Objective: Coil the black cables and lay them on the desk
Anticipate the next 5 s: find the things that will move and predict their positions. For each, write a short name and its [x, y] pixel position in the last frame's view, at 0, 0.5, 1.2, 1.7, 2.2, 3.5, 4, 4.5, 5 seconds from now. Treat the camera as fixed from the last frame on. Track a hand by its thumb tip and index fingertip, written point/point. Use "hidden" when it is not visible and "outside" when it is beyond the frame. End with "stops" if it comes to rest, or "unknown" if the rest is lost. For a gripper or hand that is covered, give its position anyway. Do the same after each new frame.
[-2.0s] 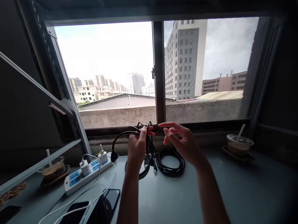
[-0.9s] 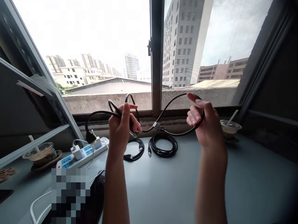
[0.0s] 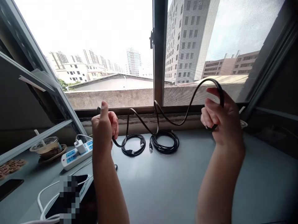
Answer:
thick black HDMI cable: [157, 118] [144, 128] [146, 122] [157, 122] [153, 117] [149, 106] [140, 112] [144, 109] [155, 119]
left hand: [109, 101]/[117, 123] [136, 104]/[130, 129] [134, 104]/[137, 135] [135, 112]/[143, 125] [145, 113]/[149, 116] [110, 105]/[112, 112] [109, 100]/[107, 124] [136, 101]/[134, 126] [121, 100]/[124, 118]
right hand: [207, 101]/[204, 92] [164, 109]/[159, 102] [157, 109]/[157, 99] [169, 104]/[177, 89] [161, 104]/[165, 95] [174, 104]/[170, 94] [161, 107]/[156, 115] [154, 115]/[155, 117] [190, 104]/[191, 104]

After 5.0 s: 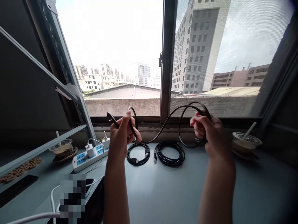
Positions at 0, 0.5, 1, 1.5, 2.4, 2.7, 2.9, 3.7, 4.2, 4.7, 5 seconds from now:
thick black HDMI cable: [161, 129] [156, 137] [146, 140] [154, 129] [159, 135] [163, 133] [164, 133] [155, 128] [149, 124] stops
left hand: [133, 112]/[134, 126] [141, 117]/[141, 129] [145, 123]/[143, 140] [156, 120]/[158, 140] [155, 119]/[155, 142] [156, 122]/[160, 136] [162, 126]/[163, 134] [145, 120]/[139, 133] [143, 121]/[127, 138] [142, 122]/[136, 134] [139, 122]/[124, 139]
right hand: [193, 118]/[195, 117] [175, 120]/[173, 119] [151, 133]/[148, 121] [150, 139]/[148, 135] [149, 150]/[156, 144] [157, 141]/[157, 138] [162, 131]/[159, 130] [162, 124]/[160, 120] [162, 120]/[160, 122] [162, 119]/[158, 120] [158, 120]/[158, 123]

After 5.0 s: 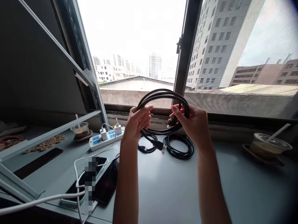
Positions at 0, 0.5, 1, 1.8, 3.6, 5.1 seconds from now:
thick black HDMI cable: [163, 112] [163, 110] [164, 114] [169, 123] [179, 133] [179, 141]
left hand: [154, 107]/[138, 123] [149, 104]/[133, 120] [146, 97]/[140, 119] [157, 101]/[149, 116] [170, 133]/[170, 129] [169, 144]/[170, 140]
right hand: [173, 108]/[173, 111] [173, 111]/[175, 111] [177, 106]/[176, 113] [178, 108]/[177, 101] [188, 132]/[187, 129] [191, 138]/[191, 137]

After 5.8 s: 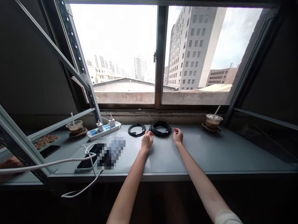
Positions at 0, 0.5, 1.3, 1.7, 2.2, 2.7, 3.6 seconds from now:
left hand: [151, 135]/[154, 136] [150, 134]/[151, 131] [154, 135]/[155, 133] [157, 136]/[159, 136] [164, 138]/[167, 138] [168, 141]/[170, 142] [171, 145]/[172, 147]
right hand: [173, 129]/[174, 129] [171, 130]/[172, 130] [172, 129]/[174, 129] [172, 128]/[174, 127] [171, 129]/[173, 128] [170, 129]/[172, 129] [166, 128]/[168, 131]

